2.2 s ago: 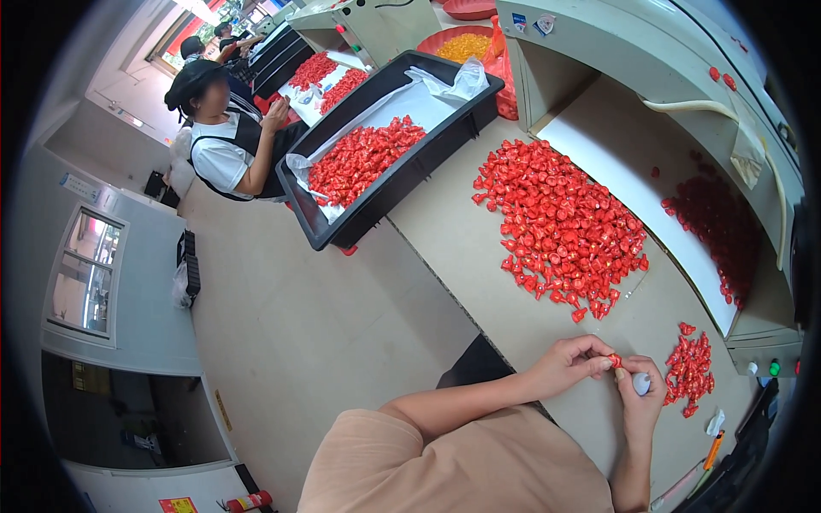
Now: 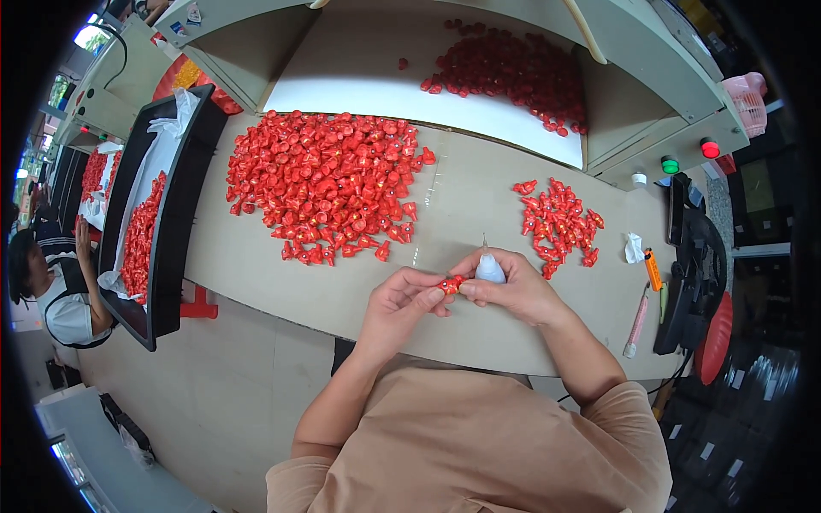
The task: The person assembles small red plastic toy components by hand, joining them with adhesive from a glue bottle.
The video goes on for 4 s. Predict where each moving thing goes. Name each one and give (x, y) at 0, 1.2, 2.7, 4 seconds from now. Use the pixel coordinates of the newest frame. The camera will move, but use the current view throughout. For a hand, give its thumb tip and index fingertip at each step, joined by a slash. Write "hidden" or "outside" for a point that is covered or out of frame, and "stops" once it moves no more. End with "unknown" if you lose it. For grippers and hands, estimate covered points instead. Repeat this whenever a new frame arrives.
small white glue bottle: (489, 268) (482, 271) (504, 249) (506, 280)
left hand: (436, 291)/(441, 281) (434, 295)/(436, 290) (428, 224)/(428, 210) (410, 276)/(429, 267)
right hand: (464, 288)/(455, 276) (455, 295)/(452, 287) (490, 264)/(491, 241) (488, 300)/(508, 263)

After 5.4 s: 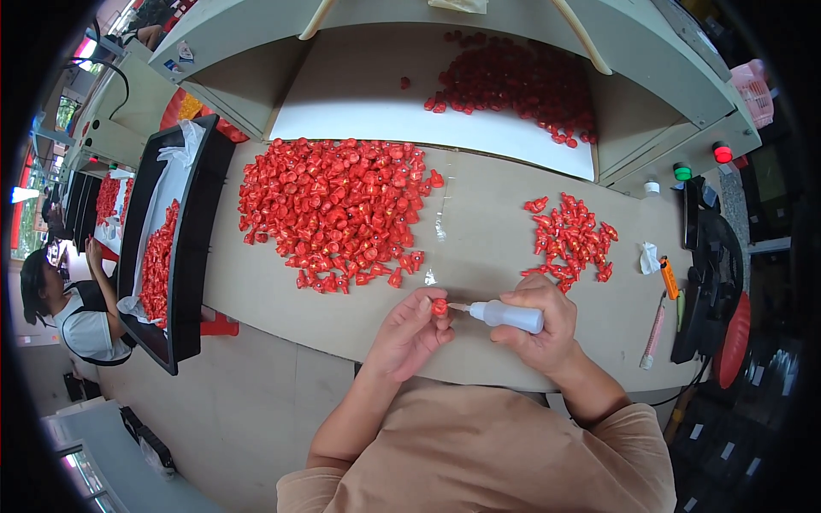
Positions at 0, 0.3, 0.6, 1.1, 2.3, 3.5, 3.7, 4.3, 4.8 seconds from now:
small white glue bottle: (507, 315) (510, 315) (510, 314) (511, 314) (548, 227) (540, 255) (523, 279) (511, 303) (516, 305)
red plastic toy body: (439, 308) (440, 306) (440, 303) (439, 302) (429, 301) (442, 302) (446, 298) (452, 297) (459, 297)
small red plastic toy cap: hidden hidden hidden hidden hidden (503, 246) (474, 282) (461, 296) (469, 295)
left hand: (423, 300)/(441, 295) (423, 302)/(438, 293) (425, 304)/(438, 290) (426, 306)/(433, 289) (415, 304)/(429, 294) (429, 310)/(440, 301) (431, 305)/(442, 297) (436, 305)/(442, 297) (449, 305)/(454, 297)
right hand: (480, 341)/(509, 298) (482, 341)/(511, 298) (481, 340)/(511, 298) (482, 339)/(513, 299) (535, 234)/(551, 216) (518, 241)/(507, 238) (488, 284)/(484, 275) (477, 304)/(474, 290) (482, 304)/(478, 290)

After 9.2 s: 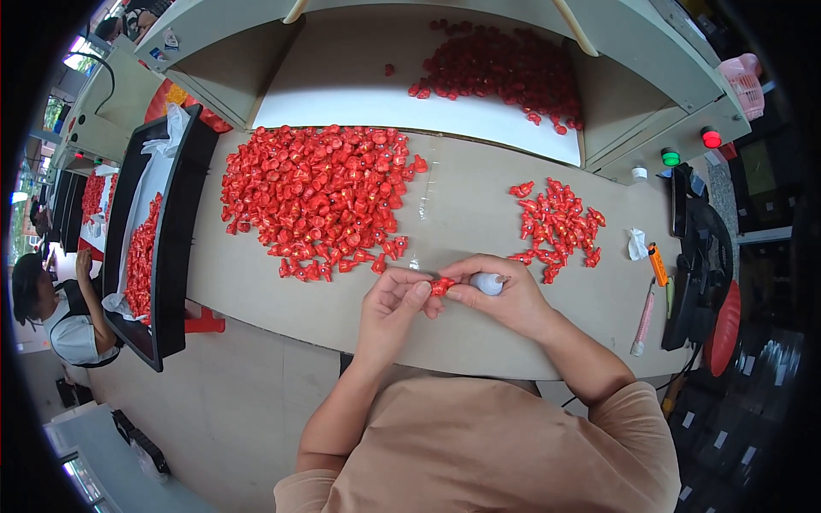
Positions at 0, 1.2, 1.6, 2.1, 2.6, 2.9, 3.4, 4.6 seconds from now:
small white glue bottle: (488, 282) (460, 279) (458, 276) (462, 278) (460, 277) (460, 277) (526, 248) (482, 268)
red plastic toy body: (439, 289) (420, 292) (419, 292) (420, 294) (421, 294) (421, 294) (448, 293) hidden
small red plastic toy cap: (448, 283) (425, 290) (424, 290) (425, 293) (426, 293) (426, 293) (456, 290) hidden
left hand: (423, 284)/(427, 280) (414, 303)/(403, 302) (415, 301)/(404, 298) (410, 298)/(402, 297) (414, 302)/(403, 302) (412, 303)/(404, 301) (446, 299)/(440, 292) (423, 263)/(419, 243)
right hand: (456, 292)/(448, 273) (436, 299)/(432, 291) (436, 300)/(431, 289) (440, 301)/(436, 293) (439, 301)/(435, 293) (438, 303)/(434, 293) (497, 250)/(486, 240) (461, 286)/(460, 266)

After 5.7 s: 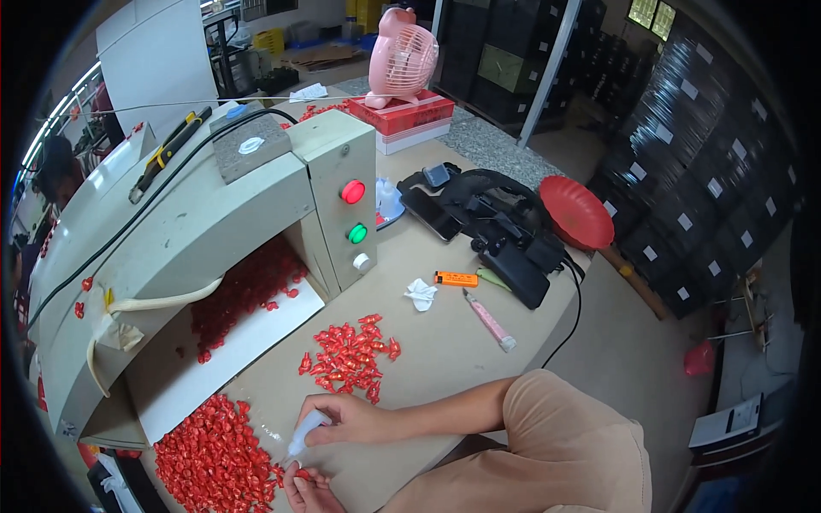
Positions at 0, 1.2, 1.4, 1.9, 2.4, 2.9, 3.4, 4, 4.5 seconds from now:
small white glue bottle: (308, 430) (329, 448) stops
left hand: (296, 482)/(294, 466) (301, 473)/(311, 465) (301, 474)/(311, 464) (302, 474)/(313, 462) (302, 474)/(313, 463) (302, 475)/(313, 463) (301, 475)/(311, 463) (300, 476)/(306, 465) unknown
right hand: (306, 436)/(307, 432) (329, 468)/(325, 439) stops

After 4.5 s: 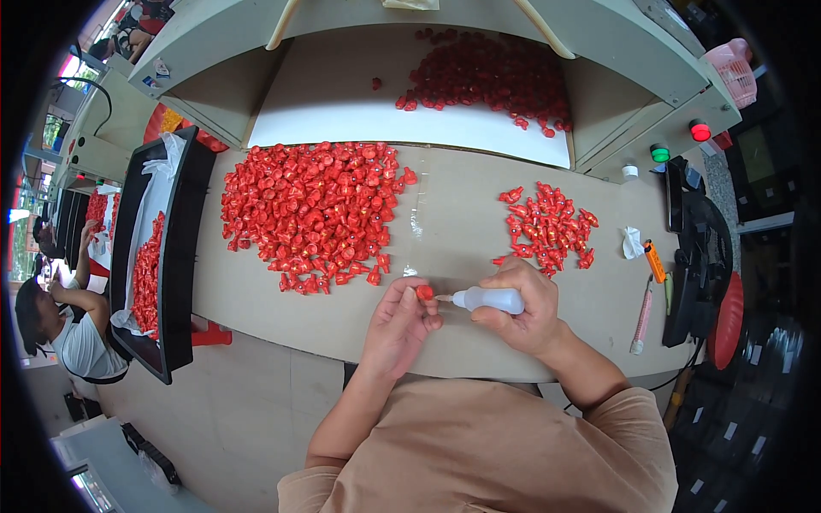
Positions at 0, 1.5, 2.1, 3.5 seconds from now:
small white glue bottle: (490, 300) (562, 140) (510, 263) (453, 285)
red plastic toy body: hidden (439, 293) (437, 283) (401, 287)
small red plastic toy cap: hidden (528, 130) (461, 263) (419, 283)
right hand: (464, 319)/(489, 289) (537, 134)/(542, 131) (471, 265)/(473, 258) (438, 295)/(435, 284)

